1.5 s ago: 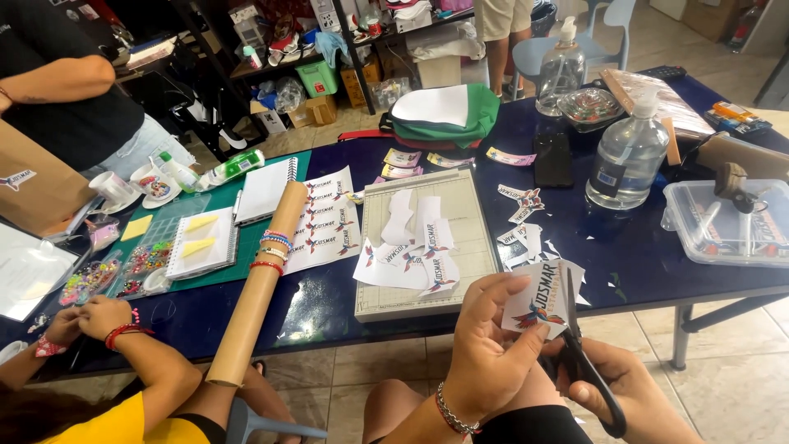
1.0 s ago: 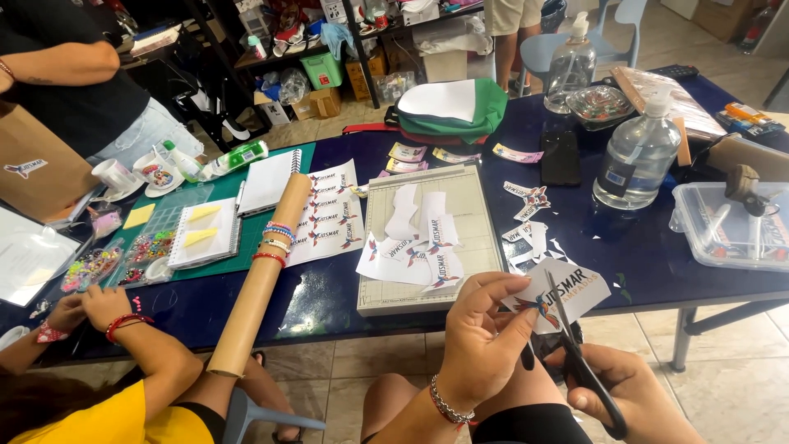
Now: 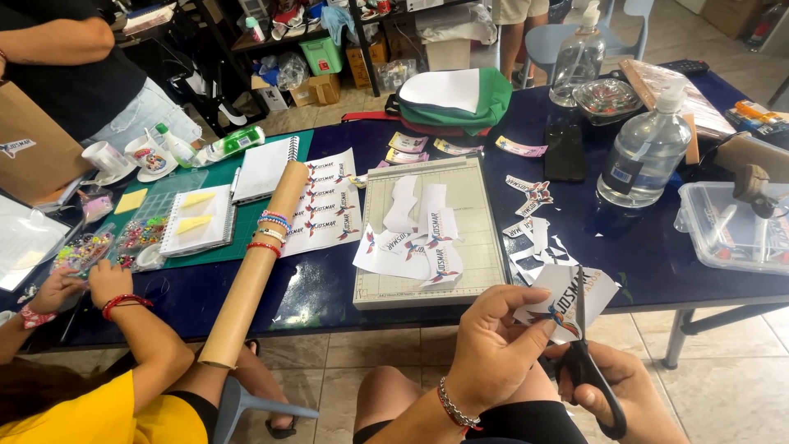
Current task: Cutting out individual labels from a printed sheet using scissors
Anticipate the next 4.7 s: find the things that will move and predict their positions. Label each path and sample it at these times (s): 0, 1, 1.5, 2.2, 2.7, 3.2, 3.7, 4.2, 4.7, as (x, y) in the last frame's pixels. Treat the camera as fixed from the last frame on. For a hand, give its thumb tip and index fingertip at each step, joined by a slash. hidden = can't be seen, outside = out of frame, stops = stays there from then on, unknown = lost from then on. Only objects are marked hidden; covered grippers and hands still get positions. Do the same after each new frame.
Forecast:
black-handled scissors: (581, 349) (576, 348) (583, 335) (559, 286) (564, 304) (580, 315) stops
JOSMAR paper label with bird logo: (567, 301) (557, 300) (559, 292) (535, 231) (526, 254) (538, 287) (538, 289) (542, 291) (541, 283)
left hand: (550, 323)/(547, 295) (541, 314)/(542, 296) (553, 315)/(552, 298) (539, 245)/(530, 234) (520, 270)/(522, 254) (527, 302)/(536, 285) (529, 305)/(538, 285) (532, 307)/(538, 288) (524, 297)/(524, 282)
right hand: (583, 390)/(547, 355) (575, 382)/(544, 345) (572, 364)/(551, 339) (544, 299)/(543, 297) (566, 336)/(541, 310) (579, 354)/(551, 320) (576, 353)/(552, 321) (578, 354)/(555, 324) (577, 356)/(558, 336)

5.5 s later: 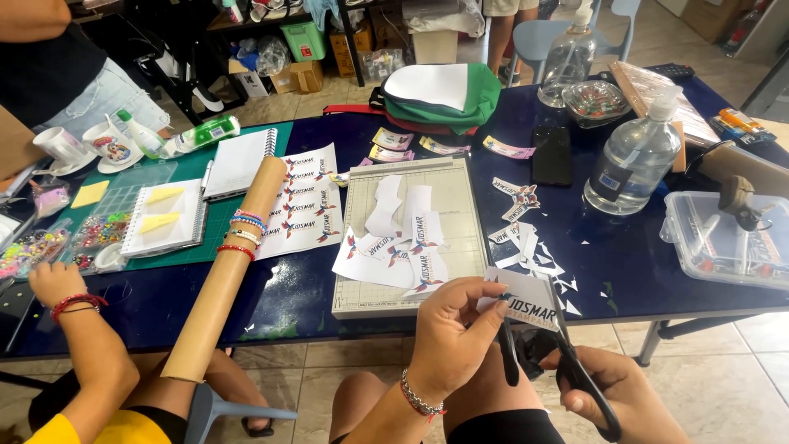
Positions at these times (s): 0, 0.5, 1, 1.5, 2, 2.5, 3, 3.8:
black-handled scissors: (566, 348) (575, 338) (571, 341) (555, 358) (554, 361) (552, 360) stops
JOSMAR paper label with bird logo: (523, 300) (533, 297) (529, 292) (516, 295) (517, 299) (534, 323) (536, 329) (536, 334)
left hand: (503, 305)/(504, 292) (516, 312)/(514, 295) (511, 307)/(502, 288) (493, 294)/(482, 282) (493, 296)/(492, 286) (521, 318)/(517, 303) (526, 324)/(521, 307) (522, 320)/(519, 312)
right hand: (566, 395)/(545, 369) (570, 378)/(550, 356) (564, 385)/(547, 362) (552, 402)/(542, 381) (549, 413)/(543, 388) (550, 399)/(526, 370) (545, 396)/(522, 362) (542, 394)/(536, 383)

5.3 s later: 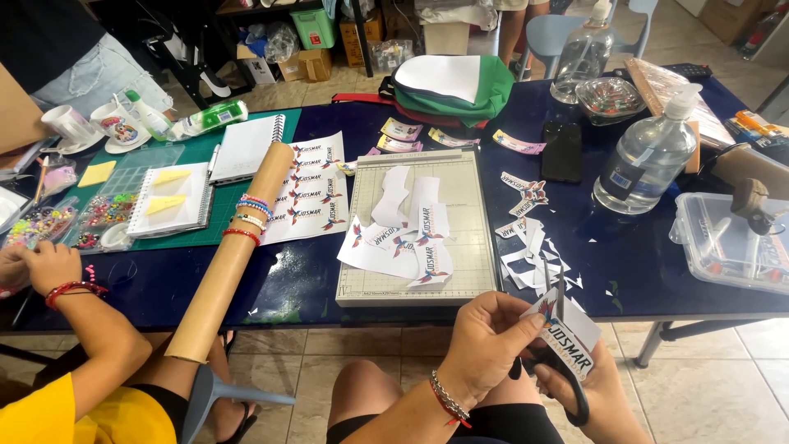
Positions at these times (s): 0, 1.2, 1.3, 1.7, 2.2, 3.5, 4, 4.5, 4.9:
black-handled scissors: (551, 343) (567, 282) (579, 302) (564, 340) (560, 347) (561, 351) (564, 352) (583, 343) (576, 344)
JOSMAR paper label with bird logo: (563, 331) (534, 259) (530, 267) (534, 301) (532, 320) (532, 311) (537, 315) (560, 342) (549, 343)
left hand: (542, 317)/(533, 315) (531, 246)/(515, 231) (533, 259)/(520, 253) (525, 306)/(534, 296) (523, 324)/(536, 314) (524, 318)/(521, 302) (528, 324)/(529, 306) (556, 338)/(546, 324) (544, 328)/(537, 305)
right hand: (537, 369)/(543, 338) (561, 310)/(548, 279) (576, 339)/(554, 311) (566, 385)/(535, 342) (559, 394)/(532, 349) (567, 404)/(539, 365) (568, 405)/(542, 368) (577, 387)/(554, 367) (569, 389)/(549, 359)

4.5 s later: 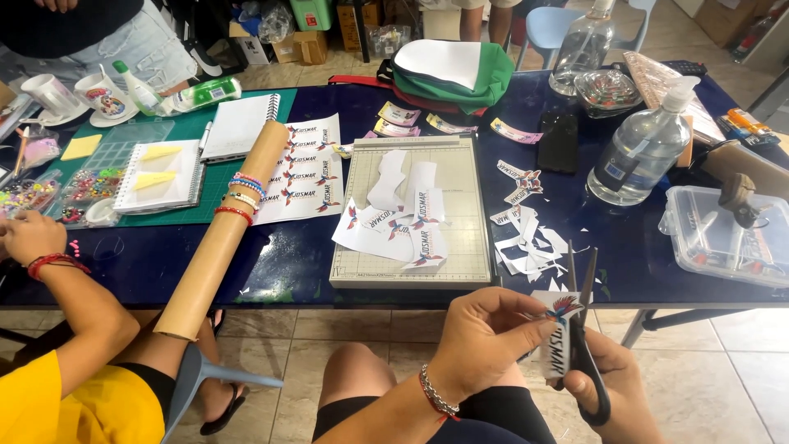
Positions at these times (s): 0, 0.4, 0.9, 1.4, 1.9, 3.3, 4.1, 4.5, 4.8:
black-handled scissors: (578, 333) (570, 334) (573, 331) (566, 343) (566, 344) (555, 349) stops
JOSMAR paper label with bird logo: (557, 331) (546, 332) (551, 332) (516, 311) (513, 298) (517, 306) (524, 300) stops
left hand: (553, 327)/(544, 313) (541, 316)/(535, 294) (542, 316)/(528, 299) (517, 292)/(502, 274) (526, 311)/(504, 262) (526, 317)/(510, 272) (523, 308)/(504, 264) (529, 314)/(510, 269) (527, 311)/(513, 270)
right hand: (571, 375)/(547, 356) (562, 378)/(543, 348) (557, 373)/(545, 334) (564, 390)/(544, 358) (563, 395)/(551, 365) (561, 392)/(530, 355) (553, 400)/(534, 369) (562, 398)/(528, 361) (559, 394)/(530, 362)

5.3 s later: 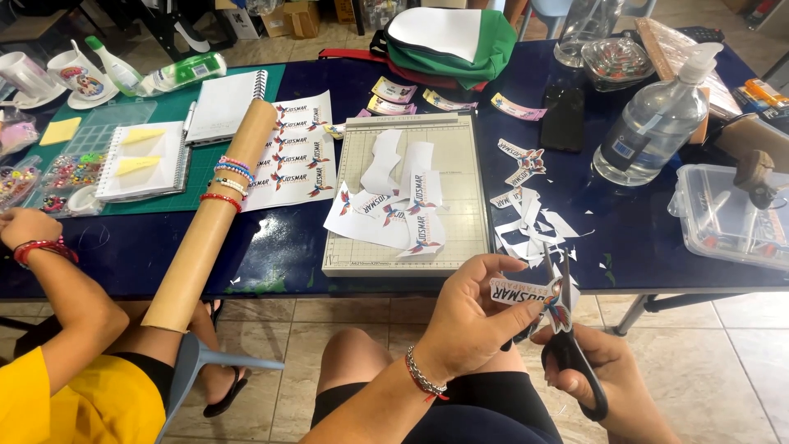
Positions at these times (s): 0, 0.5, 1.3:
black-handled scissors: (562, 333) (561, 317) (565, 254)
JOSMAR paper label with bird logo: (533, 297) (538, 287) (549, 226)
left hand: (538, 308)/(524, 271) (545, 294)/(535, 278) (555, 229)/(551, 217)
right hand: (566, 377)/(537, 343) (558, 358)/(537, 326) (555, 277)/(542, 269)

